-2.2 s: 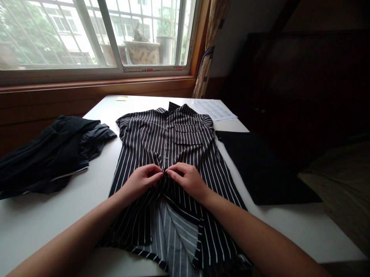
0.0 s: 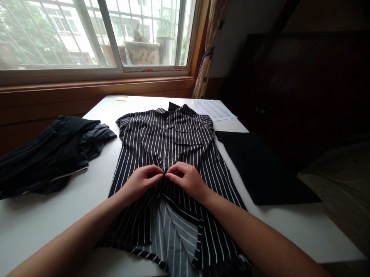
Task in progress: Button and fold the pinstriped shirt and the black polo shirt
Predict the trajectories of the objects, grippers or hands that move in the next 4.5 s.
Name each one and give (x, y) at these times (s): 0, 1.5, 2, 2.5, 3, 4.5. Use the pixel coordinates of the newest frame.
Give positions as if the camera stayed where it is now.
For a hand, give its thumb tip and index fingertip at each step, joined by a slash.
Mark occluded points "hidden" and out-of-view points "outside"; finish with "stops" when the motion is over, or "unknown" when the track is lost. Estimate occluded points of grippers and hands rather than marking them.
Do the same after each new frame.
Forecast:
left hand: (165, 175)/(165, 176) (159, 171)/(161, 168) (159, 196)/(158, 193) (157, 196)/(157, 197) (161, 188)/(165, 185) (164, 188)/(167, 185)
right hand: (167, 175)/(168, 175) (171, 175)/(170, 176) (171, 192)/(173, 192) (174, 201)/(174, 201) (174, 189)/(173, 187) (170, 181)/(169, 181)

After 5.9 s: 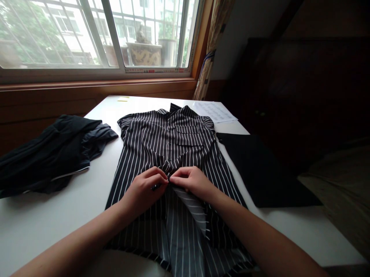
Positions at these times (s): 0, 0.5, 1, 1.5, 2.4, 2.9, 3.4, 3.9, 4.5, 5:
left hand: (165, 183)/(168, 186) (166, 182)/(168, 187) (165, 182)/(167, 187) (166, 183)/(166, 189) (165, 185)/(172, 182) (167, 189)/(168, 190) (167, 196)/(171, 194) (169, 198)/(174, 195) (166, 195)/(169, 196) (167, 198)/(169, 202)
right hand: (170, 179)/(170, 182) (169, 178)/(169, 183) (171, 181)/(167, 179) (171, 184)/(168, 181) (172, 185)/(171, 184) (171, 185)/(170, 185) (174, 189)/(172, 189) (176, 196)/(175, 193) (174, 197)/(174, 193) (172, 194)/(172, 192)

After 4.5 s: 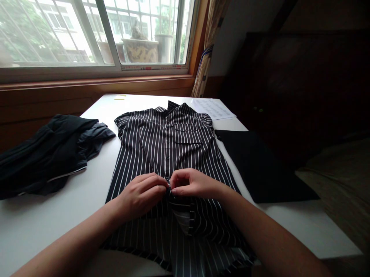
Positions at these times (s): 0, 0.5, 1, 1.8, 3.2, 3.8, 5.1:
black pinstriped shirt: (169, 177) (169, 177) (169, 177) (170, 177) (169, 177) (170, 178) (179, 182)
left hand: (164, 194)/(168, 195) (165, 196)/(168, 200) (165, 200)/(168, 202) (163, 196)/(168, 196) (161, 193)/(169, 192) (160, 179)/(166, 176) (156, 187)/(162, 181)
right hand: (172, 196)/(173, 191) (171, 192)/(171, 191) (171, 193)/(172, 191) (172, 192)/(173, 190) (173, 189)/(173, 188) (175, 189)/(174, 189) (190, 192)/(190, 191)

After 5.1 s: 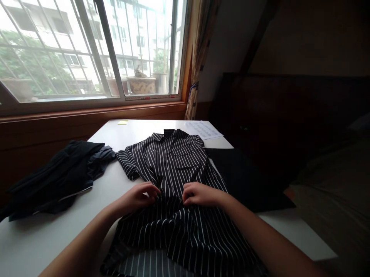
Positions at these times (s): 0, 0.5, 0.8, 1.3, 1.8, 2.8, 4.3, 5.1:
black pinstriped shirt: (175, 196) (181, 199) (182, 199) (184, 196) (190, 193) (186, 193) (182, 192) (183, 191)
left hand: (156, 200)/(160, 196) (120, 165)/(118, 159) (124, 162)/(119, 154) (124, 161)/(125, 150) (151, 148)/(150, 138) (150, 204)/(155, 196) (148, 197)/(152, 196) (148, 181)/(152, 180)
right hand: (185, 205)/(185, 204) (195, 197)/(196, 197) (165, 194)/(162, 190) (155, 192)/(153, 188) (156, 192)/(155, 170) (168, 170)/(167, 171) (163, 194)/(163, 195) (166, 178)/(167, 179)

